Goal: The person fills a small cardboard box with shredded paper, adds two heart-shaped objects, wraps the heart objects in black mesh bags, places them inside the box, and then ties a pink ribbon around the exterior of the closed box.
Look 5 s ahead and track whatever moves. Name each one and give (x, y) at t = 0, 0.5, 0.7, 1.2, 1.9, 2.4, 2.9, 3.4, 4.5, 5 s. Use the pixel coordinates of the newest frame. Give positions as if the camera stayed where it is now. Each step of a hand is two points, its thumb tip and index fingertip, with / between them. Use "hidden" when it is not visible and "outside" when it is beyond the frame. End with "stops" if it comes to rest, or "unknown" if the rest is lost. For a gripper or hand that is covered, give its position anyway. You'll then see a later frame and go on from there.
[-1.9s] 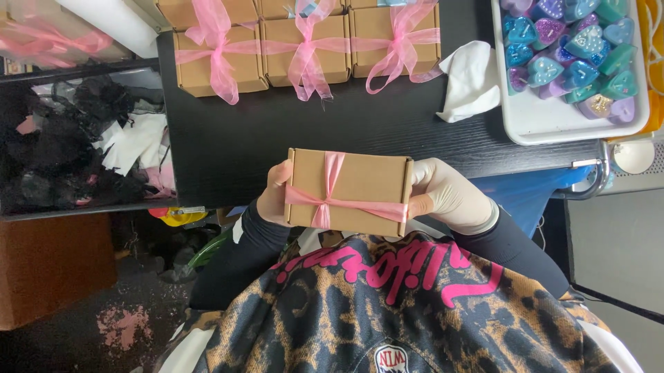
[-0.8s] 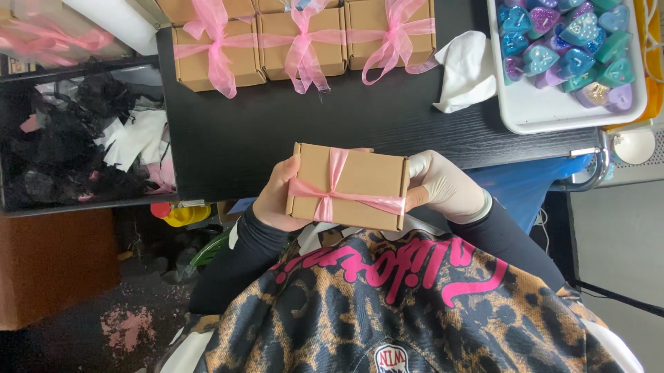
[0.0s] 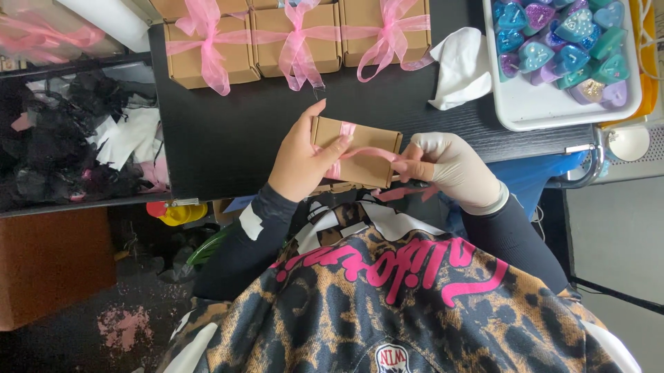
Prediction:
small brown cardboard box: (356, 153) (364, 154) (363, 153) (361, 154) (359, 159) (363, 153) (367, 156) (383, 188) (372, 146) (356, 132)
pink satin ribbon: (351, 153) (366, 141) (378, 148) (373, 152) (349, 147) (354, 147) (356, 148) (369, 176) (359, 137) (344, 124)
left hand: (348, 141)/(327, 103) (352, 141)/(332, 108) (375, 188)/(373, 169) (375, 210)/(365, 151) (294, 121)/(282, 117) (361, 159)/(347, 145) (342, 161)/(349, 146) (366, 194)/(380, 129) (359, 141)/(347, 97) (337, 120)/(327, 78)
right hand: (399, 164)/(410, 174) (399, 136)/(391, 156) (396, 136)/(392, 159) (400, 141)/(384, 153) (397, 146)/(390, 166) (395, 151)/(383, 163) (397, 143)/(391, 155) (426, 112)/(412, 116) (366, 172)/(370, 150) (451, 239)/(458, 222)

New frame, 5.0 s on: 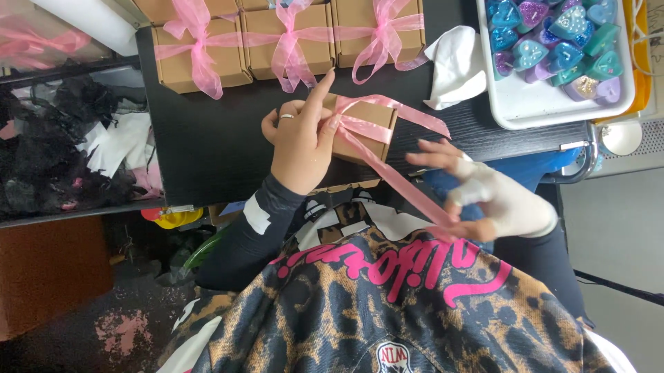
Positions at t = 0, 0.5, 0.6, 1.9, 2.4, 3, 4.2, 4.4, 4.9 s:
small brown cardboard box: (356, 131) (378, 154) (376, 154) (374, 160) stops
pink satin ribbon: (344, 122) (380, 145) (379, 146) (368, 152) (368, 150) (368, 151) (375, 144) stops
left hand: (338, 118)/(327, 75) (376, 133)/(421, 125) (388, 141)/(426, 114) (327, 162)/(319, 171) (333, 178)/(321, 175) (361, 159)/(368, 150) (371, 147)/(369, 139) stops
right hand: (452, 237)/(459, 221) (440, 168)/(457, 156) (404, 167)/(426, 145) (397, 149)/(393, 138) (403, 162)/(378, 153) (397, 162)/(378, 153) (400, 151)/(391, 145) (400, 144)/(403, 125) (421, 150)/(431, 155)

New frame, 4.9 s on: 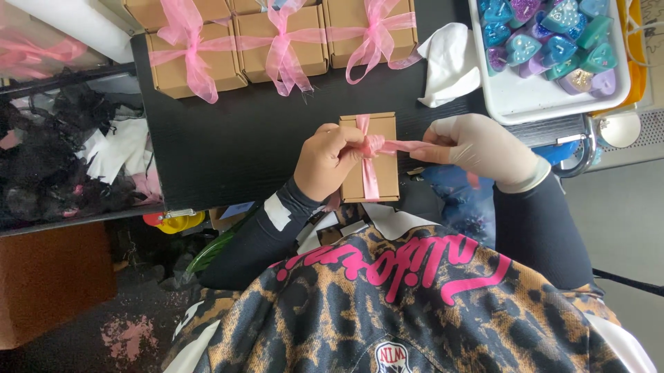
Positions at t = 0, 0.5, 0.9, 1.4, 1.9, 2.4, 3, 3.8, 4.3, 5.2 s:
pink satin ribbon: (372, 146) (368, 151) (361, 154) (368, 157) (371, 156) stops
left hand: (365, 151)/(365, 143) (373, 157)/(342, 94) (354, 149)/(363, 136) (368, 157)/(374, 149) (370, 161)/(364, 124) (372, 166)/(369, 136) (326, 163)/(307, 140) (331, 164)/(319, 149) stops
right hand: (415, 149)/(425, 154) (363, 133)/(366, 148) (366, 188)/(373, 179) (374, 155)/(388, 145) (376, 166)/(374, 143) (394, 151)/(401, 163) (415, 140)/(419, 158) (415, 152)/(417, 147) (415, 159)/(418, 147) (451, 141)/(444, 140)

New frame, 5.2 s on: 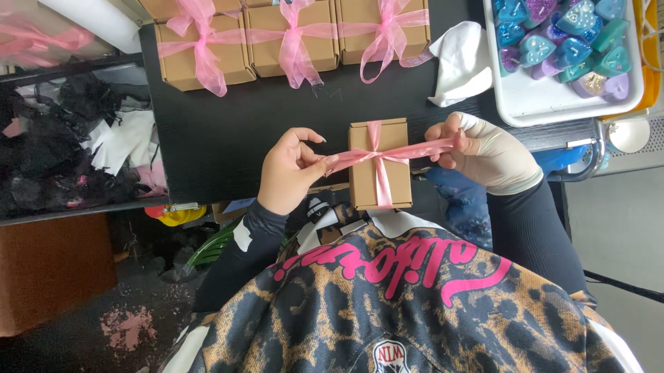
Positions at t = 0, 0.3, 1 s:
small brown cardboard box: (380, 164) (380, 164) (374, 138)
pink satin ribbon: (377, 155) (375, 154) (375, 141)
left hand: (332, 159)/(320, 141) (338, 167)/(329, 152) (291, 176)/(290, 169)
right hand: (455, 138)/(448, 137) (429, 147)/(426, 126) (391, 174)/(374, 108)

